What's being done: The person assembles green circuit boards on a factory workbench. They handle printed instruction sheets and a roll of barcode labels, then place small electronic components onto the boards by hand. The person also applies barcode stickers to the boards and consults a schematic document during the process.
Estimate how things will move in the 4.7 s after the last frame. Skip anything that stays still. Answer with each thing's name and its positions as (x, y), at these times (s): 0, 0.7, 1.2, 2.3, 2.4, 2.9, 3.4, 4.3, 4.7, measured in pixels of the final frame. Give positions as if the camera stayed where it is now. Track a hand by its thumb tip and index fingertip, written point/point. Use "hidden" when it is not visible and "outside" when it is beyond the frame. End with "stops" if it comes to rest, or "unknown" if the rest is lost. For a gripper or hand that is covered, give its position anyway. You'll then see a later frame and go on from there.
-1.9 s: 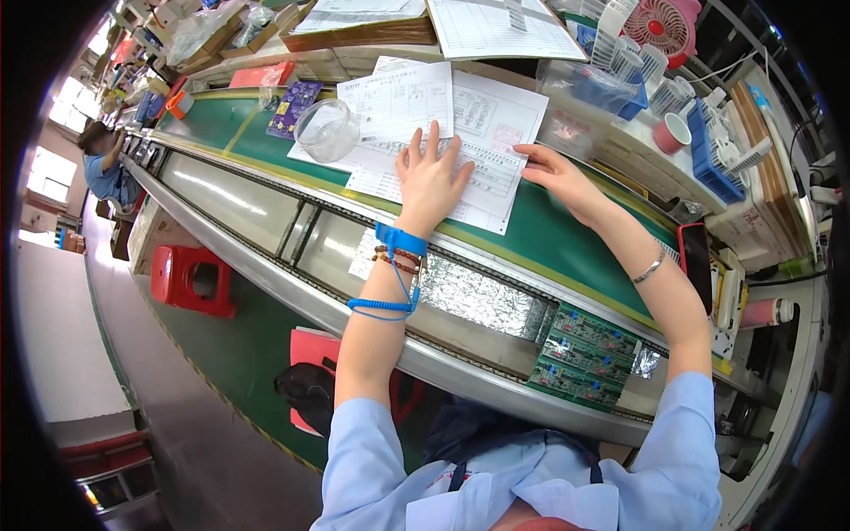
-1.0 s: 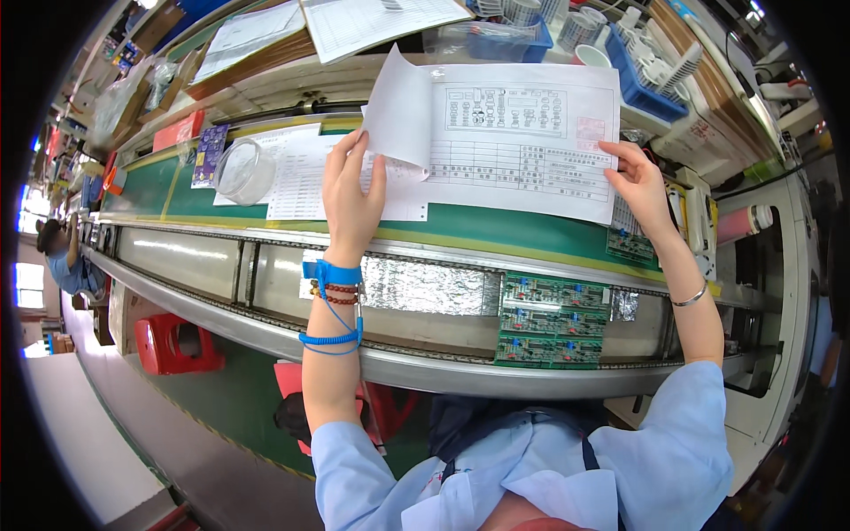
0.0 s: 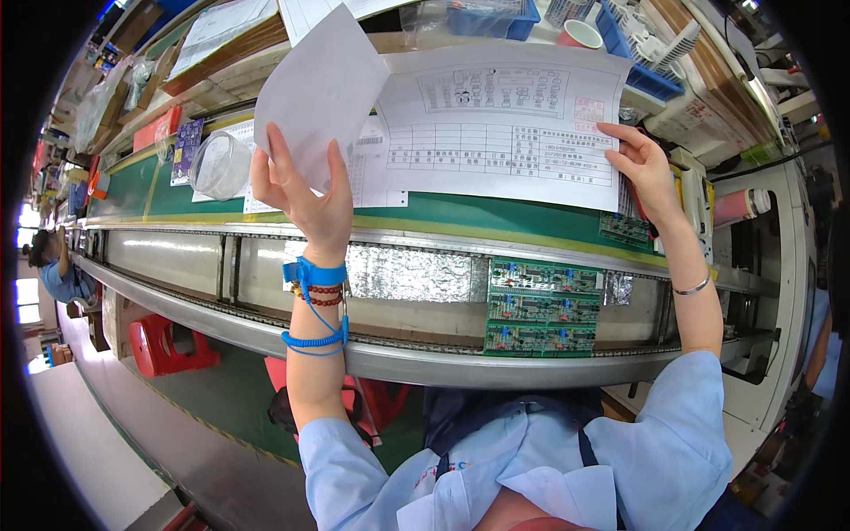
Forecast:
stapled schematic document sheets: (489, 122) (482, 124) (470, 135) (438, 81) (426, 93) (423, 129) (464, 269) (455, 40) (467, 120)
left hand: (332, 145)/(274, 124) (338, 144)/(288, 123) (308, 151)/(300, 122) (359, 140)/(350, 120) (357, 144)/(348, 127) (268, 169)/(255, 165) (378, 206)/(412, 156) (319, 60)/(319, 52) (412, 103)/(401, 93)
right hand: (608, 156)/(598, 130) (606, 157)/(596, 130) (612, 153)/(604, 126) (526, 74)/(526, 15) (458, 71)/outside (432, 77)/(401, 40) (577, 384)/(581, 417) (690, 170)/(693, 152) (632, 244)/(639, 205)

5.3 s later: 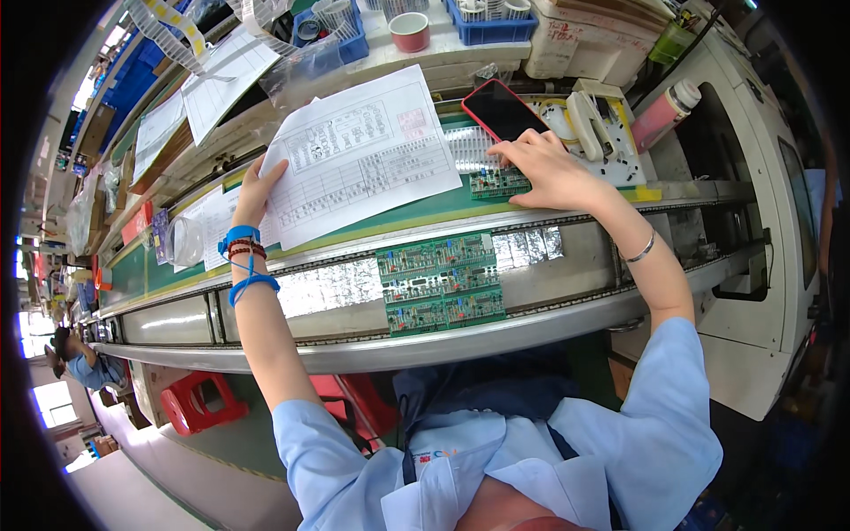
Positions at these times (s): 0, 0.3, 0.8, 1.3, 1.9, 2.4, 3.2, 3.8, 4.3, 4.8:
single small green circuit board: (499, 182) (501, 183) (484, 185) (441, 218) (432, 212) (441, 215) (437, 212) stops
left hand: (284, 162)/(280, 154) (291, 163)/(280, 153) (375, 207)/(350, 165) (430, 258)/(412, 203) (425, 255)/(408, 201) (424, 254)/(413, 205) (419, 248)/(408, 204) stops
right hand: (517, 200)/(493, 153) (526, 198)/(495, 156) (517, 196)/(487, 150) (490, 230)/(445, 175) (483, 228)/(443, 173) (480, 236)/(464, 182) (479, 234)/(465, 176) (473, 232)/(461, 177) stops

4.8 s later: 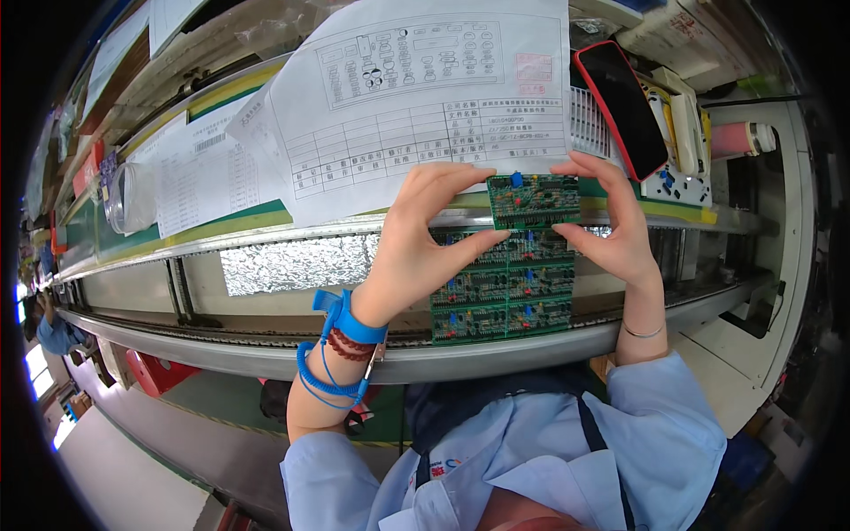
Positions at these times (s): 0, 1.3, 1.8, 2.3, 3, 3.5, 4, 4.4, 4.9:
single small green circuit board: (534, 199) (539, 199) (538, 199) (539, 200) (539, 198) (546, 187) (539, 174) (535, 182) (534, 193)
left hand: (494, 238)/(487, 176) (494, 232)/(488, 172) (495, 231)/(490, 172) (495, 234)/(491, 171) (494, 232)/(490, 169) (503, 220)/(494, 160) (497, 198)/(487, 156) (495, 200)/(487, 161) (495, 206)/(484, 167)
right hand: (558, 229)/(568, 154) (559, 230)/(567, 162) (543, 237)/(539, 200) (536, 235)/(533, 196) (544, 229)/(554, 183) (568, 221)/(587, 144) (570, 208)/(574, 139) (563, 218)/(568, 147) (556, 226)/(563, 154)

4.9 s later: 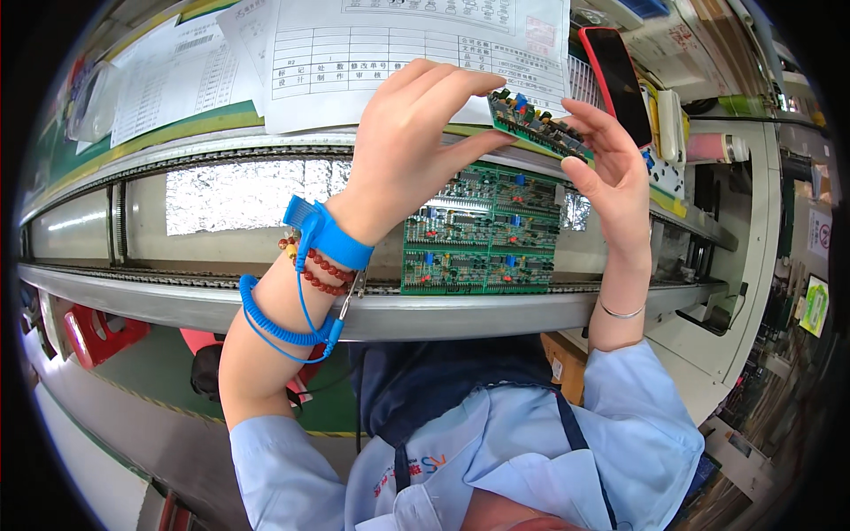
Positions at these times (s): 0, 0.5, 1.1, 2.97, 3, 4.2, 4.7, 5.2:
left hand: (495, 136)/(499, 85) (468, 138)/(499, 91) (470, 142)/(501, 91) (482, 141)/(513, 132) (481, 142)/(512, 134) (490, 136)/(506, 124) (490, 135)/(498, 125) (491, 132)/(508, 123)

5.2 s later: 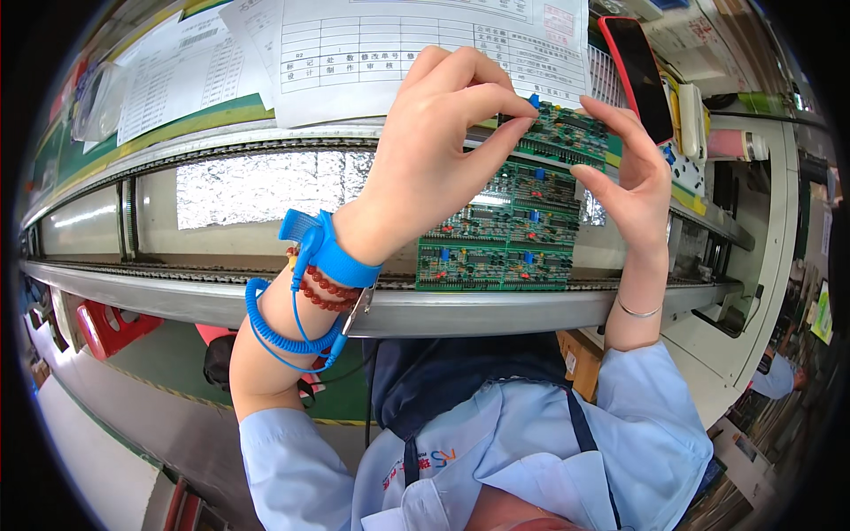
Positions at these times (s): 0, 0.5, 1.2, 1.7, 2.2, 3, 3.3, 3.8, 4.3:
single small green circuit board: (554, 133) (554, 133) (560, 134) (562, 132) (562, 132) (570, 147) (581, 147) stops
left hand: (509, 124)/(527, 114) (503, 126)/(531, 114) (495, 100)/(512, 81) (489, 104)/(511, 81) (489, 104)/(513, 80) (492, 113)/(520, 94) (496, 123)/(538, 102) (485, 127)/(530, 109) (482, 132)/(527, 108)
right hand: (568, 174)/(583, 103) (569, 173)/(584, 103) (572, 176)/(618, 96) (573, 176)/(619, 99) (574, 173)/(617, 97) (585, 190)/(619, 95) (598, 190)/(627, 94) stops

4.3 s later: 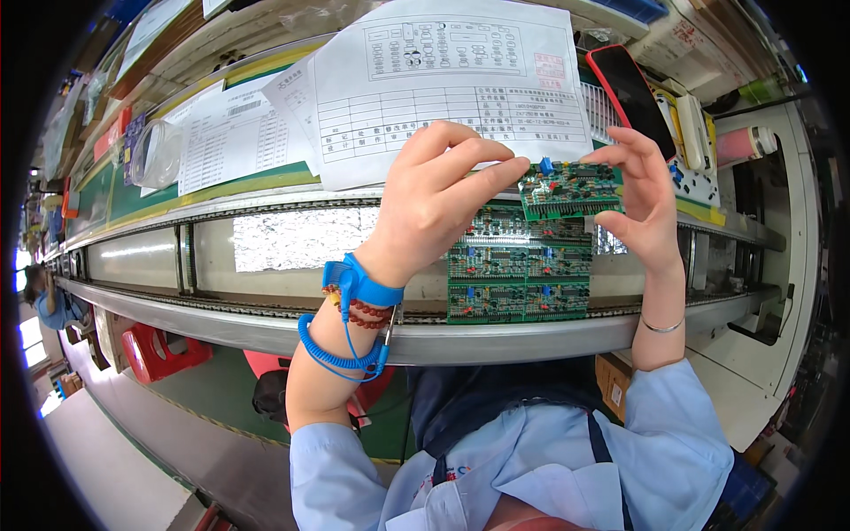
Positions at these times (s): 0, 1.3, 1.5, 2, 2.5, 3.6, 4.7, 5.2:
single small green circuit board: (568, 190) (552, 193) stops
left hand: (487, 185)/(518, 161) (501, 172)/(499, 165) (499, 172)/(497, 166) (499, 166)/(498, 160) (503, 161)/(499, 160) unknown
right hand: (590, 222)/(607, 127) (571, 227)/(598, 136) (571, 227)/(597, 139) stops

